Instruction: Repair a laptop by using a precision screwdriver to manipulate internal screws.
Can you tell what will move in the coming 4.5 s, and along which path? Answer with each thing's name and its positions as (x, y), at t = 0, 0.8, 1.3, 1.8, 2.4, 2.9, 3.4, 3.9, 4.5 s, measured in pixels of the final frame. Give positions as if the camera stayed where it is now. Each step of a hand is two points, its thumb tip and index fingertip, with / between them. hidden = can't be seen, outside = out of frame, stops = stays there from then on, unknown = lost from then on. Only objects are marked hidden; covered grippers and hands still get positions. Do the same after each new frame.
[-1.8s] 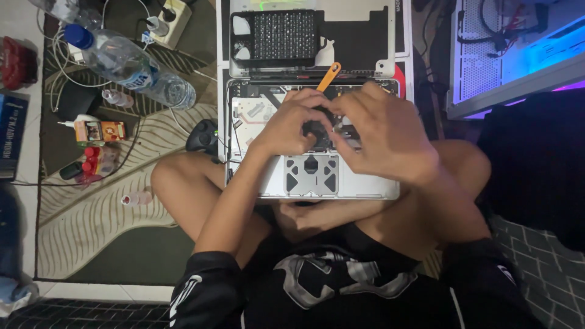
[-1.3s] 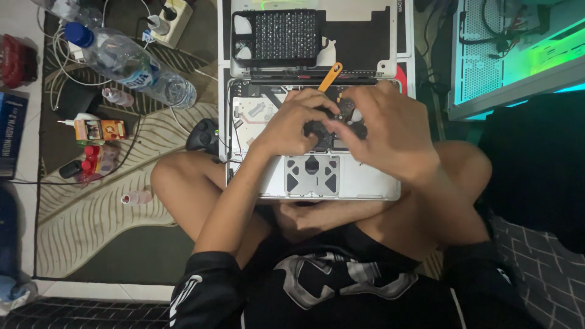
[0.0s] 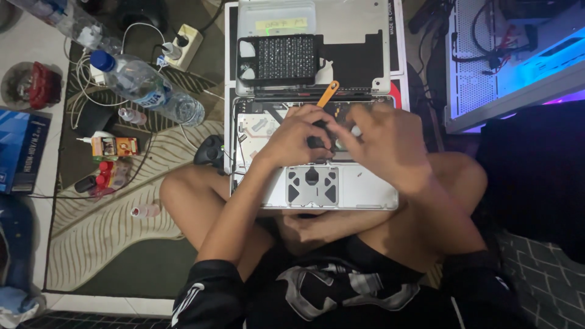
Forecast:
precision screwdriver with white and yellowish handle: (353, 132) (378, 118) (387, 116) (392, 114) (389, 118) (359, 139) (359, 139) (348, 142) (334, 147)
left hand: (333, 157)/(327, 149) (334, 154)/(329, 149) (333, 142)/(332, 142) (353, 171)/(352, 163) (335, 152)/(340, 145) (324, 165)/(327, 154) (326, 165)/(327, 153) stops
right hand: (340, 131)/(352, 124) (374, 105)/(382, 100) (385, 106)/(388, 103) (389, 95)/(396, 100) (386, 100)/(390, 100) (351, 129)/(360, 131) (353, 130)/(362, 132) (320, 140)/(338, 146) (318, 151)/(333, 138)

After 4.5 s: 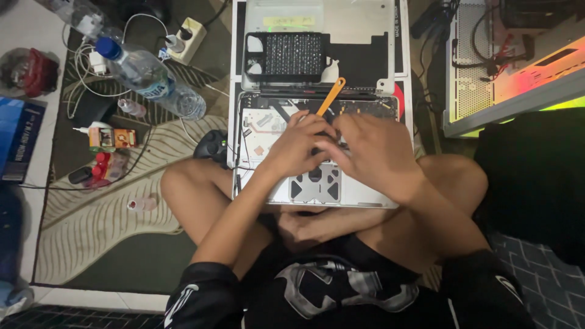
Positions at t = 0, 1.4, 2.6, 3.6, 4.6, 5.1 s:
right hand: (326, 146)/(341, 133) (331, 158)/(335, 139) (333, 144)/(348, 134) (336, 138)/(352, 138) (334, 142)/(344, 122) (331, 140)/(345, 124)

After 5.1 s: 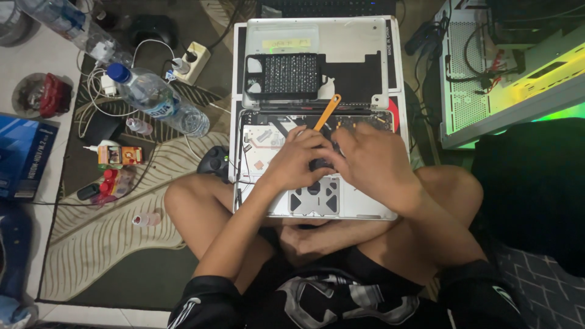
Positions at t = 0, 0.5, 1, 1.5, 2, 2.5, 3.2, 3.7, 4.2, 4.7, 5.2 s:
right hand: (327, 154)/(341, 138) (318, 157)/(333, 140) (325, 161)/(330, 134) (325, 164)/(334, 147) (329, 162)/(333, 155) (335, 159)/(338, 148) (331, 162)/(331, 147) (333, 163)/(330, 148) (334, 159)/(342, 149) (334, 157)/(342, 150) (330, 147)/(343, 140)

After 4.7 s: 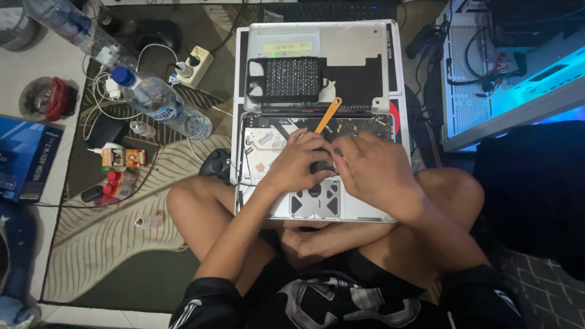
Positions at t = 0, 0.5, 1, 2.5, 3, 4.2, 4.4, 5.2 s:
precision screwdriver with white and yellowish handle: (335, 157) (335, 147) hidden hidden (342, 156) (343, 152) stops
right hand: (334, 160)/(343, 152) (330, 149)/(344, 142) (331, 152)/(337, 147) (334, 155)/(346, 149) (336, 161)/(339, 143) (336, 160)/(338, 141) (339, 153)/(342, 138) (339, 150)/(342, 136)

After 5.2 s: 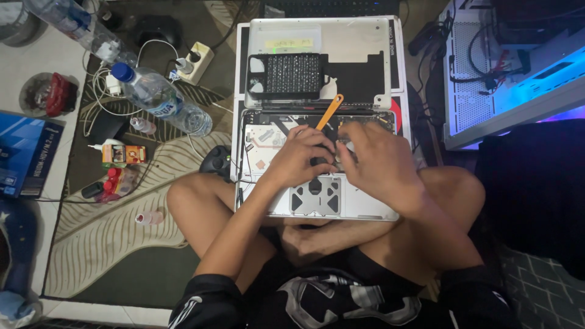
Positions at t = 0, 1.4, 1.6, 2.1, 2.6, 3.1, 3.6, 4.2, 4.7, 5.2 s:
precision screwdriver with white and yellowish handle: (346, 147) (382, 129) (381, 130) (381, 130) (384, 128) (390, 126) (392, 138) (377, 152) (388, 138) (386, 136)
left hand: (335, 172)/(331, 165) (337, 168)/(329, 165) (337, 169)/(328, 165) (337, 164)/(328, 163) (331, 158)/(328, 154) (353, 176)/(352, 173) (349, 169)/(349, 164) (348, 175)/(349, 168) (355, 181)/(352, 165) (352, 173)/(348, 166)
right hand: (339, 148)/(343, 133) (381, 121)/(386, 116) (380, 124)/(386, 118) (377, 121)/(384, 118) (378, 118)/(385, 115) (388, 109)/(395, 113) (389, 122)/(393, 123) (370, 141)/(374, 138) (385, 122)/(390, 122) (384, 120)/(391, 121)

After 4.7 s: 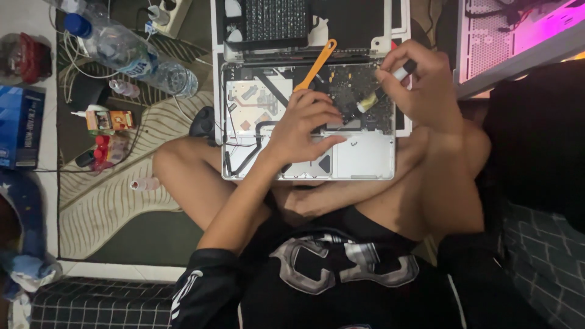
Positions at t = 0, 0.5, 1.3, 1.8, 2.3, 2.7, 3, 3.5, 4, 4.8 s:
precision screwdriver with white and yellowish handle: (381, 90) (380, 88) (378, 88) (373, 93) (370, 93) (367, 90) (370, 87) (377, 80) (371, 71) (379, 70)
left hand: (345, 140)/(343, 122) (342, 131)/(338, 124) (342, 128)/(327, 131) (341, 128)/(326, 130) (341, 128)/(326, 132) (341, 127)/(328, 128) (338, 126)/(326, 126) (342, 123)/(330, 122) (329, 107)/(320, 108) (315, 90)/(309, 109)
right hand: (378, 71)/(384, 70) (377, 68)/(385, 69) (370, 69)/(381, 64) (367, 75)/(374, 68) (362, 87)/(368, 70) (362, 83)/(375, 55) (365, 80)/(377, 57) (376, 67)/(390, 51) (369, 57)/(382, 45) (390, 49)/(408, 35)

